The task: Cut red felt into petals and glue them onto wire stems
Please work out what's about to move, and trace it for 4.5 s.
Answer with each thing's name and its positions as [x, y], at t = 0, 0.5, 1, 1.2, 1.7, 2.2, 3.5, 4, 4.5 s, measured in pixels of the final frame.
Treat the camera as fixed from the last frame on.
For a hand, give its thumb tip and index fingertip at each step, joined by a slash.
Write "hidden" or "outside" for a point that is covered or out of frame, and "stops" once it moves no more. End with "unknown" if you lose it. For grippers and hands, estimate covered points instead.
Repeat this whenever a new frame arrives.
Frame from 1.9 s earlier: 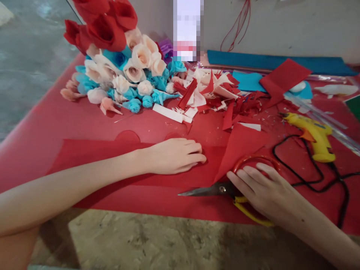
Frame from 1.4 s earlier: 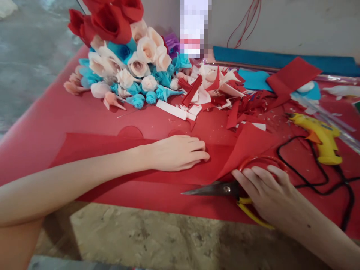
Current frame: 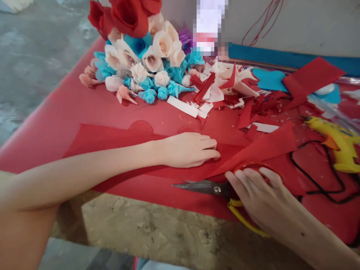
scissors with yellow and red handles: [227, 191] [222, 189] [222, 189] [212, 187] [208, 187] [211, 189] hidden [233, 196] [236, 199]
long red felt strip: [184, 168] [188, 168] [188, 169] [187, 169] [187, 168] [187, 166] [221, 164] stops
left hand: [208, 158]/[217, 156] [208, 159]/[217, 156] [208, 158]/[217, 157] [208, 159]/[216, 157] [208, 158]/[217, 156] [210, 154]/[217, 159] [203, 175]/[212, 173] stops
right hand: [247, 189]/[230, 174] [242, 185]/[224, 176] [242, 188]/[226, 172] [232, 187]/[217, 171] [225, 186]/[213, 176] [225, 189]/[211, 175] unknown

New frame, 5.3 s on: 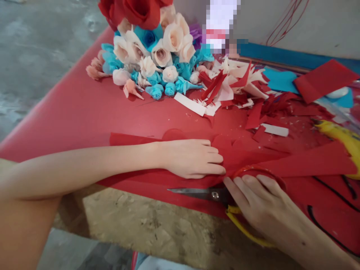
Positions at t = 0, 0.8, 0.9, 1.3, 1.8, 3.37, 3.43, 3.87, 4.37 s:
scissors with yellow and red handles: [224, 197] [213, 196] [210, 196] [210, 199] [203, 194] outside [359, 209] [358, 201] outside
long red felt strip: [228, 160] [228, 160] [228, 159] [228, 160] [227, 159] [226, 170] [225, 169] [228, 169] [231, 170]
left hand: [209, 175]/[221, 172] [210, 174]/[221, 172] [210, 174]/[220, 171] [212, 173]/[213, 172] [210, 169]/[212, 171] [214, 167]/[210, 171] stops
right hand: [246, 192]/[227, 179] [235, 196]/[219, 179] [232, 195]/[217, 179] [232, 198]/[216, 186] [227, 195]/[210, 176] outside [358, 217]/[353, 200] outside/[358, 192] outside

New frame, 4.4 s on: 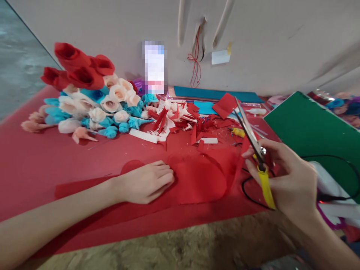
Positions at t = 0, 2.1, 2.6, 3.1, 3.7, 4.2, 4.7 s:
scissors with yellow and red handles: [260, 161] hidden [216, 220] [210, 222] [169, 221] [161, 219] [157, 218]
long red felt strip: [177, 181] [181, 182] [178, 184] [178, 182] [173, 179] [168, 179] [167, 179]
left hand: [168, 183]/[167, 188] [153, 186]/[164, 184] [155, 217]/[148, 206] [150, 205]/[146, 209] [154, 194]/[149, 201] stops

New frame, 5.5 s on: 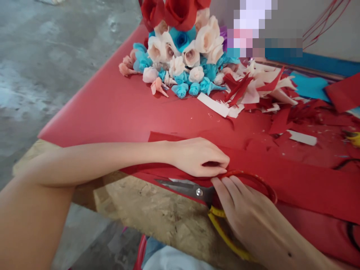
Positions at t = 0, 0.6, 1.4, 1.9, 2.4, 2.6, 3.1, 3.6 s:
scissors with yellow and red handles: [209, 196] [202, 202] [232, 219] [231, 220] [231, 218] [231, 214] [207, 205] [187, 195]
right hand: [234, 196]/[215, 178] [231, 204]/[208, 186] [258, 229]/[234, 203] [256, 230]/[233, 205] [251, 224]/[236, 203] [252, 220]/[235, 199] [232, 211]/[216, 186] [209, 199]/[194, 178]

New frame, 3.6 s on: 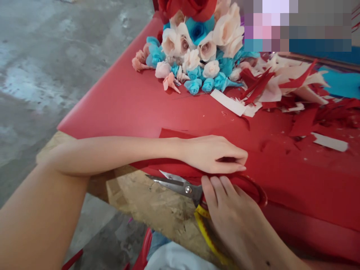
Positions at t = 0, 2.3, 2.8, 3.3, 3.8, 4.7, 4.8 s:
scissors with yellow and red handles: [197, 194] [314, 92] outside [312, 108] stops
long red felt strip: [264, 174] [270, 179] [273, 180] [261, 175] [251, 169] [301, 187] [303, 188]
left hand: [246, 171]/[230, 172] [246, 175]/[236, 177] [247, 175]/[236, 177] [240, 167]/[231, 170] [242, 166]/[229, 169] [247, 179]/[239, 182] [246, 179]/[245, 181]
right hand: [221, 201]/[205, 178] [323, 90]/[325, 83] outside/[357, 73] outside outside unknown

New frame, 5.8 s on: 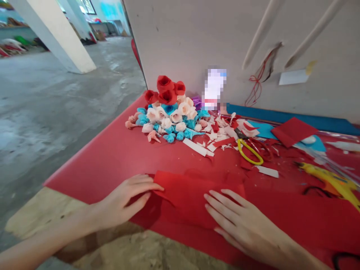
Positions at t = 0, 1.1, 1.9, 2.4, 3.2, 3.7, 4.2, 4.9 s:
long red felt strip: [194, 200] [185, 205] [185, 205] [185, 206] [185, 206] [189, 208] [196, 202] [215, 200]
left hand: [146, 192]/[160, 189] [142, 191]/[142, 194] [141, 191]/[143, 188] [138, 181]/[139, 184] [142, 194]/[151, 198] unknown
right hand: [214, 225]/[205, 210] [220, 222]/[204, 207] [220, 221]/[204, 208] [220, 222]/[204, 208] [219, 225]/[203, 208] [218, 226]/[203, 208] [217, 230]/[205, 209] [246, 239]/[229, 215]

